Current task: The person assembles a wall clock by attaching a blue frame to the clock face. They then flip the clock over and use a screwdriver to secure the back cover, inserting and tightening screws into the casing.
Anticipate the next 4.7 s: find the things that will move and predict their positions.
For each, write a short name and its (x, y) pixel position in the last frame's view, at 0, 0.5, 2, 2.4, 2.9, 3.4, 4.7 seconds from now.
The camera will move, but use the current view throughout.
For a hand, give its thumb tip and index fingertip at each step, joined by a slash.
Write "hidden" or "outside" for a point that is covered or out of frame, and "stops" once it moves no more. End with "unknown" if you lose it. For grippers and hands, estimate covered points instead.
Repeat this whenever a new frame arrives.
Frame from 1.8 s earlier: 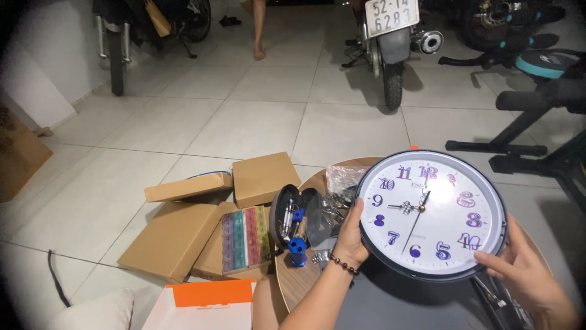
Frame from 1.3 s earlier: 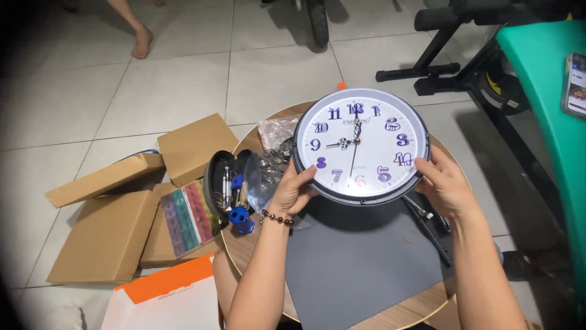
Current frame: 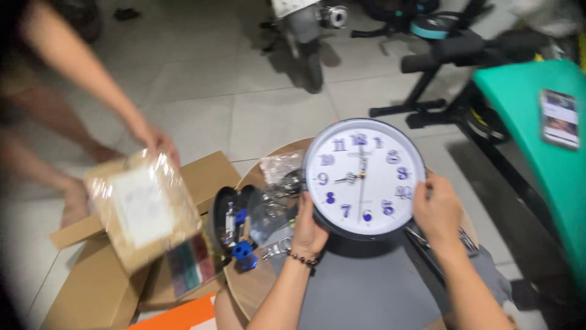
wall clock body with white dial and black back: (363, 178) (364, 178) (363, 182) (361, 191) (360, 196) (367, 188) (378, 184)
blue ring clock frame: hidden hidden hidden hidden hidden (345, 165) (353, 178)
left hand: (306, 192)/(311, 182) (307, 194)/(321, 182) (297, 189)/(310, 187) (301, 194)/(304, 191) (297, 187)/(314, 183) (295, 188)/(316, 183) (334, 231)/(333, 188)
right hand: (421, 186)/(427, 185) (426, 181)/(425, 183) (426, 180)/(419, 167) (423, 184)/(420, 183) (421, 191)/(427, 175) (425, 160)/(428, 156) (423, 157)/(425, 157)

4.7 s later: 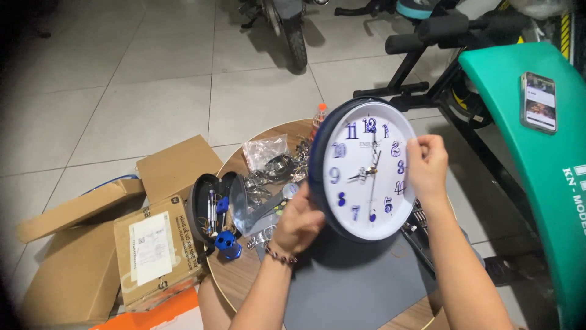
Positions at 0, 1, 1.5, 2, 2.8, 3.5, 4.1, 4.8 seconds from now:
wall clock body with white dial and black back: (368, 171) (357, 162) (367, 230) (340, 235) stops
blue ring clock frame: (343, 165) (332, 158) (291, 133) (331, 225) (369, 223) (422, 212) (446, 206) (394, 192)
clear round clock glass: (262, 204) (262, 204) (262, 204) (262, 204) (262, 204) (264, 199) (258, 175) (335, 230)
left hand: (324, 219)/(323, 174) (302, 199)/(304, 174) (300, 217)/(296, 184) (317, 294)/(338, 279) (326, 286)/(328, 260) (252, 222)/(253, 217) (248, 220)/(247, 208) (288, 249)/(296, 245)
right hand: (413, 142)/(414, 143) (415, 142)/(417, 143) (415, 191)/(418, 189) (390, 206)/(385, 205) (416, 211)/(419, 201) (443, 219)/(440, 215) (445, 216)/(443, 218) (427, 196)/(421, 195)

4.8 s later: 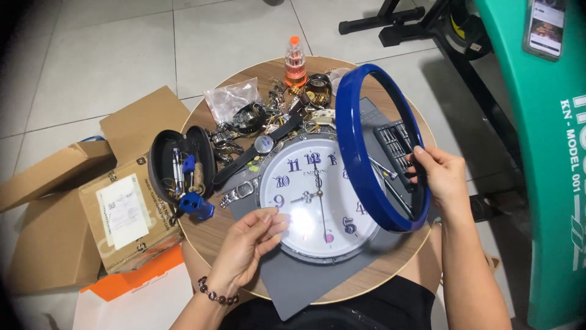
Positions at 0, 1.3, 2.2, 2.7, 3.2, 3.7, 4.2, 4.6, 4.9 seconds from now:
wall clock body with white dial and black back: (320, 198) (320, 198) (318, 200) (315, 201) (315, 199) (311, 188) (312, 174) (319, 174) (332, 161)
blue ring clock frame: (383, 148) (317, 200) (319, 201) (316, 203) (315, 201) (312, 189) (313, 175) (320, 174) (334, 159)
clear round clock glass: (316, 194) (316, 201) (318, 199) (315, 201) (315, 199) (311, 187) (313, 173) (319, 172) (334, 159)
left hand: (265, 218)/(275, 212) (250, 226)/(254, 211) (261, 220)/(254, 208) (268, 216)/(262, 213) (265, 216)/(261, 213) (255, 209)/(254, 198) (256, 209)/(253, 189) (259, 206)/(256, 183) (265, 197)/(265, 169)
right hand: (419, 150)/(413, 150) (369, 171)/(376, 163) (367, 173)/(372, 168) (356, 178)/(367, 169) (363, 175)/(367, 173) (378, 173)/(370, 168) (385, 161)/(372, 153) (365, 187)/(362, 164) (379, 184)/(381, 154)

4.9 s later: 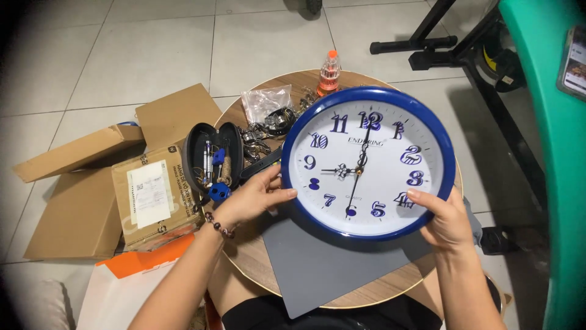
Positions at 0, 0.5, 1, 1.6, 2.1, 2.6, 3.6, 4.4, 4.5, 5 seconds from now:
wall clock body with white dial and black back: (364, 167) (364, 188) (340, 230) (337, 213) (334, 215) (342, 209) (346, 204) (334, 196) (332, 190) (342, 171)
blue ring clock frame: (367, 165) (366, 195) hidden hidden hidden hidden hidden hidden hidden hidden
left hand: (295, 194)/(295, 167) (265, 125)/(306, 149) (313, 174)/(331, 159) (315, 161)/(333, 154) (317, 165)/(322, 153) (367, 166)/(369, 161) (364, 240)/(350, 180) (275, 195)/(270, 183) (272, 186)/(270, 172) (271, 143)/(276, 133)
right hand: (409, 195)/(414, 166) (406, 232)/(418, 196) (364, 273)/(352, 263) (358, 287)/(347, 243) (352, 283)/(346, 243) (309, 264)/(314, 236) (426, 226)/(421, 217) (393, 216)/(393, 208) (391, 219)/(393, 208) (393, 222)/(387, 214)

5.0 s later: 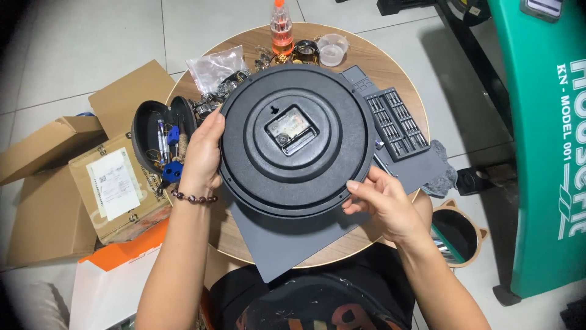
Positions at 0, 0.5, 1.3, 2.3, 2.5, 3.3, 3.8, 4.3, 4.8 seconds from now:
wall clock body with white dial and black back: (296, 138) (294, 133) (289, 154) (287, 152) (293, 153) (286, 150) (284, 147) (284, 144) (287, 143)
left hand: (217, 116)/(224, 106) (204, 108)/(221, 95) (220, 148)/(237, 139) (218, 149)/(235, 141) (219, 148)/(236, 141) (217, 148)/(236, 140) (217, 148)/(239, 141) (223, 148)/(233, 138) (233, 151)/(236, 139)
right hand: (349, 184)/(345, 176) (343, 192)/(343, 182) (320, 225)/(316, 222) (288, 188)/(283, 133) (291, 210)/(279, 180) (288, 202)/(273, 188) (285, 203)/(272, 171) (289, 200)/(277, 170) (298, 213)/(286, 164)

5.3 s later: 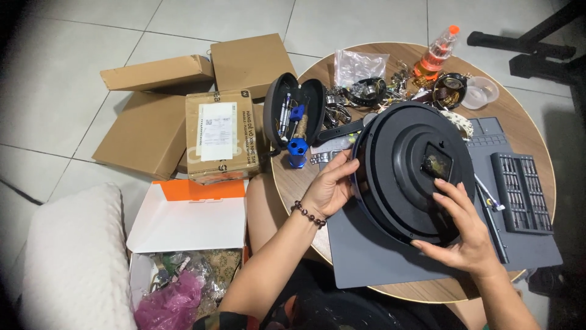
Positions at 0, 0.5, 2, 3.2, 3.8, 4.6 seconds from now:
wall clock body with white dial and black back: (418, 171) (419, 171) (429, 169) (411, 173) (406, 177) (403, 175)
left hand: (354, 165)/(362, 150) (352, 167)/(360, 155) (348, 162)/(353, 153) (336, 159)/(340, 146) stops
right hand: (417, 246)/(434, 196) (424, 246)/(437, 193) (428, 234)/(442, 188) (416, 239)/(423, 204) (413, 233)/(417, 206) (395, 218)/(401, 177)

